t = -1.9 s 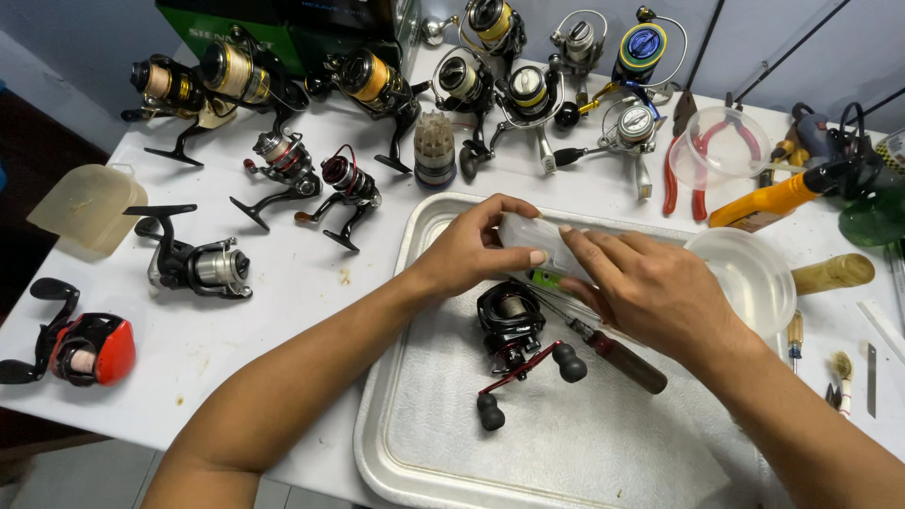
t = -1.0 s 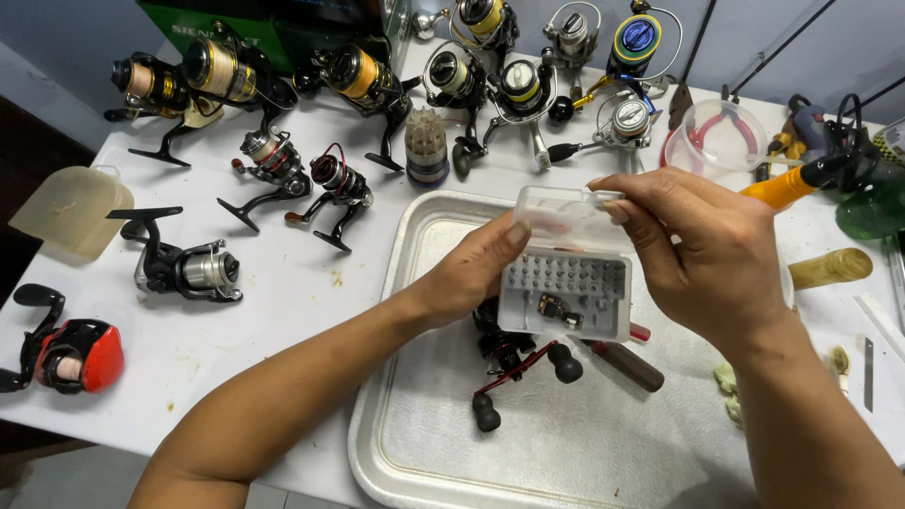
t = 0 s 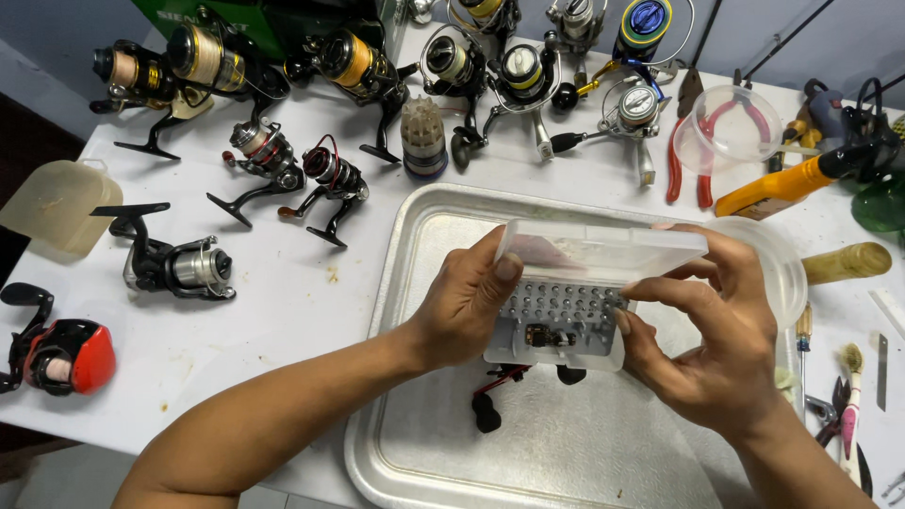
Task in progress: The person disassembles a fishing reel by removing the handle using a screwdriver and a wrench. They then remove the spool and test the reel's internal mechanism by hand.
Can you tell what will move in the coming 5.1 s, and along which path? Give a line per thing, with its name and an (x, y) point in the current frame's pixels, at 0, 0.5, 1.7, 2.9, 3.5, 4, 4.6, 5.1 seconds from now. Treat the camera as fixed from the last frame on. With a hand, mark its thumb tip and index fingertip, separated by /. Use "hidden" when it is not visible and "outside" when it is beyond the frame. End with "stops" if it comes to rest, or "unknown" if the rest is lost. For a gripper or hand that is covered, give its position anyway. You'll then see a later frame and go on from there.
clear plastic bit case: (560, 314) (554, 311) (550, 305) (555, 310) (560, 310) (561, 307) (553, 318) (536, 258)
small silver screwdriver bit: hidden hidden hidden (606, 291) (609, 289) (621, 297) (655, 284) (684, 273)
left hand: (516, 262)/(562, 262) (511, 257)/(557, 261) (498, 242)/(547, 255) (523, 262)/(554, 262) (523, 266)/(552, 263) (523, 260)/(543, 262) (535, 246)/(548, 268) (487, 190)/(517, 203)
right hand: (622, 315)/(640, 283) (620, 308)/(619, 284) (610, 304)/(610, 274) (613, 295)/(617, 273) (610, 291)/(626, 271) (632, 271)/(642, 274) (613, 302)/(614, 294) (706, 267)/(725, 275)

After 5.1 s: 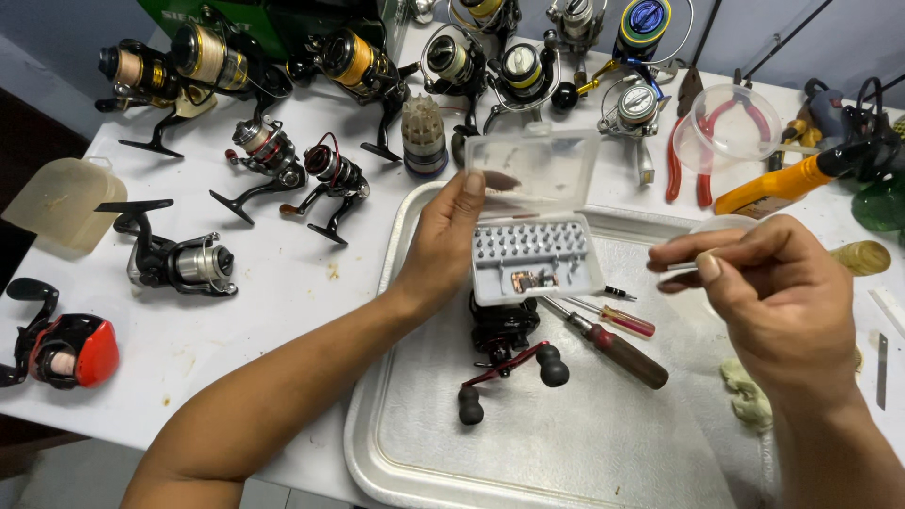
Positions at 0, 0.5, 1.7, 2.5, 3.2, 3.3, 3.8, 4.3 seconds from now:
clear plastic bit case: (533, 252) (551, 236) (548, 180) stops
green-handled screwdriver: (588, 290) (588, 290) (588, 290) (581, 287) (662, 208) (670, 216) (719, 205) (678, 229)
small silver screwdriver bit: (631, 298) (631, 298) (631, 298) (615, 290) (599, 281) (595, 279) (541, 244) (473, 219)
left hand: (484, 184)/(515, 198) (492, 190)/(526, 180) (548, 198)/(531, 140) (564, 241)/(558, 224) (606, 292)/(596, 280) (603, 283)/(597, 290) (550, 256)/(534, 253) (447, 208)/(453, 210)
right hand: (702, 261)/(721, 269) (653, 237)/(631, 257) (598, 155)/(575, 217) (610, 313)/(622, 303) (636, 230)/(620, 223) (639, 235)/(624, 224) (684, 216)/(690, 219) (635, 249)/(641, 242)

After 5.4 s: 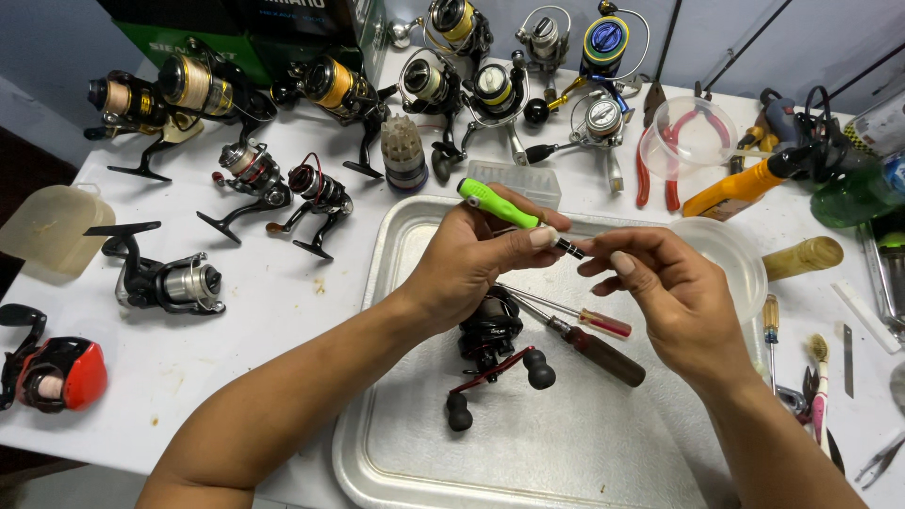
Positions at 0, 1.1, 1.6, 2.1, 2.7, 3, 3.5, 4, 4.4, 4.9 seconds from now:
green-handled screwdriver: (516, 215) (552, 268) (561, 273) (565, 291) (618, 286) (649, 293) (676, 291) (690, 306) (668, 293) (657, 289)
black baitcasting reel with red handle: (489, 335) (489, 335) (489, 335) (489, 335) (489, 335) (489, 335) (489, 367) (533, 359) (491, 338) (496, 328)
small silver screwdriver bit: (588, 256) (656, 257) (655, 259) (652, 231) (648, 195) (573, 245) (576, 308) hidden hidden hidden
left hand: (550, 239)/(543, 223) (538, 273)/(586, 257) (552, 290)/(598, 257) (578, 304)/(616, 271) (556, 370)/(589, 250) (457, 407)/(540, 332) (466, 376)/(505, 344) (572, 398)/(591, 337) (564, 396)/(566, 359) (565, 383)/(575, 353)
right hand: (612, 264)/(594, 247) (684, 258)/(689, 232) (673, 263)/(678, 243) (666, 245)/(653, 208) (620, 293)/(596, 284) (646, 306)/(626, 292) (681, 301)/(657, 279) (709, 304)/(669, 308) (743, 268)/(652, 331) (698, 263)/(646, 323)

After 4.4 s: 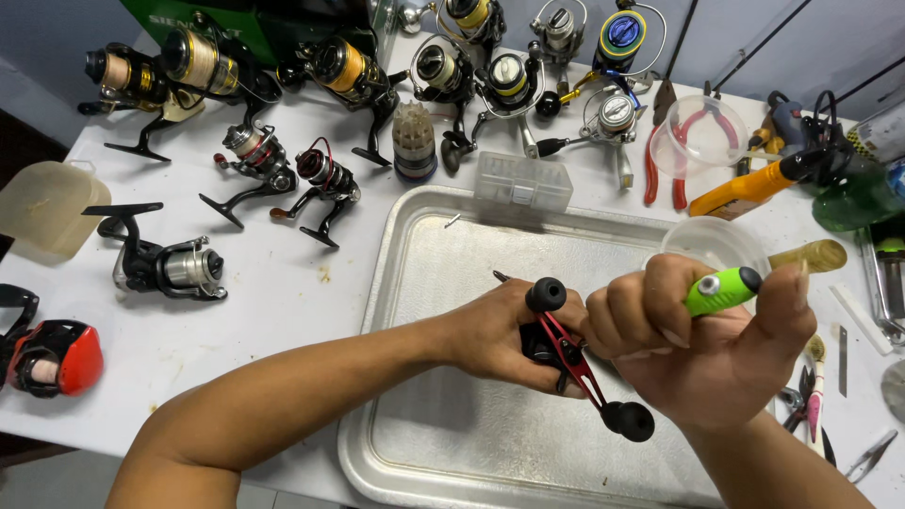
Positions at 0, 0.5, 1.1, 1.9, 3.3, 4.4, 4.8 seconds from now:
green-handled screwdriver: (703, 297) (689, 292) (686, 293) (689, 291) (660, 325) (670, 294) (678, 295)
black baitcasting reel with red handle: (554, 344) (549, 335) (544, 335) (546, 335) (527, 361) (521, 348) (519, 348)
left hand: (580, 395)/(580, 358) (578, 382)/(588, 352) (574, 383)/(581, 359) (573, 381)/(577, 361) (548, 415)/(580, 401) (547, 407)/(581, 393) (547, 408)/(580, 393)
right hand: (787, 274)/(681, 334) (737, 268)/(674, 325) (734, 273)/(672, 329) (731, 273)/(672, 332) (667, 321)/(653, 351) (684, 271)/(661, 313) (689, 272)/(670, 314)

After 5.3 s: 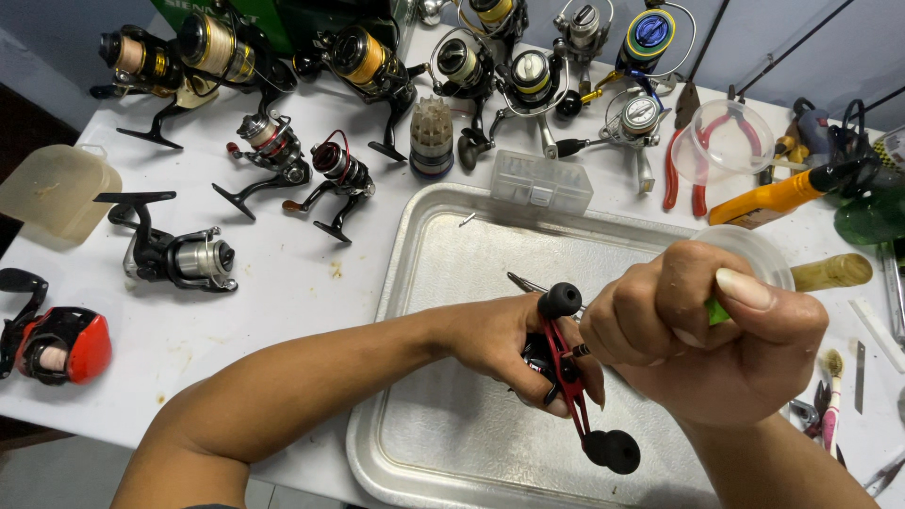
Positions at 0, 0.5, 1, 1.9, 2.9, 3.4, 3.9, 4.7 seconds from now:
green-handled screwdriver: (713, 312) (713, 314) (717, 313) (660, 353) (633, 346) (637, 349) (630, 349) (611, 363)
black baitcasting reel with red handle: (553, 362) (553, 362) (553, 361) (549, 341) (529, 316) (528, 314) (528, 317) (530, 327)
left hand: (564, 417)/(599, 403) (563, 415)/(597, 402) (565, 415)/(598, 399) (552, 380)/(591, 361) (534, 342)/(567, 322) (530, 338)/(559, 322) (529, 339)/(542, 327) (533, 342)/(522, 324)
right hand: (732, 288)/(702, 334) (730, 291)/(696, 336) (732, 289)/(702, 334) (738, 354)/(661, 353) (616, 359)/(591, 323) (617, 359)/(592, 322) (611, 360)/(586, 324) (591, 365)/(559, 335)

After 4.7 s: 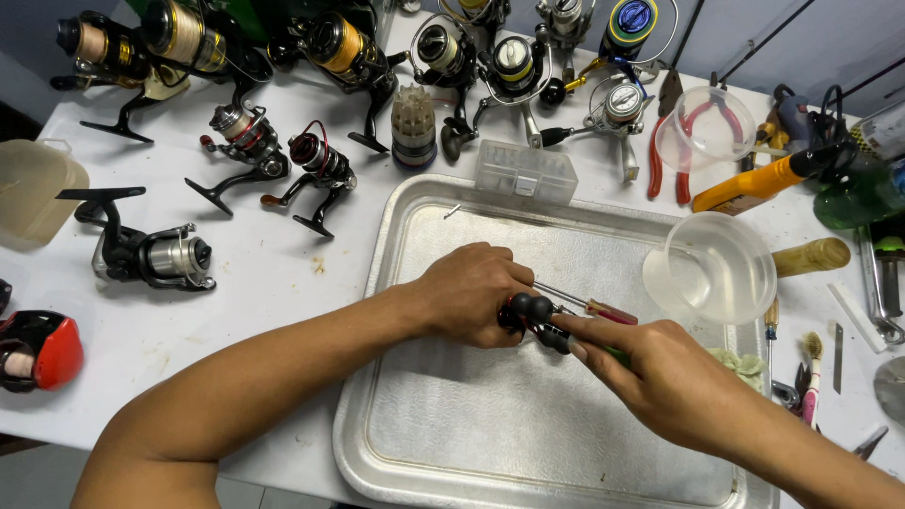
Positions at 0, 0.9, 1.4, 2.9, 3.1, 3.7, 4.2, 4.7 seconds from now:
left hand: (522, 331)/(510, 313) (518, 335)/(526, 322) (522, 332)/(527, 322) (518, 342)/(520, 330) (525, 332)/(532, 320) (520, 332)/(525, 324) (521, 341)/(526, 329) (522, 334)/(541, 321)
right hand: (580, 352)/(547, 323) (583, 373)/(544, 318) (620, 378)/(550, 324) (615, 357)/(551, 329) (579, 361)/(589, 340) (594, 364)/(576, 335) (584, 368)/(582, 344) (610, 368)/(580, 330)

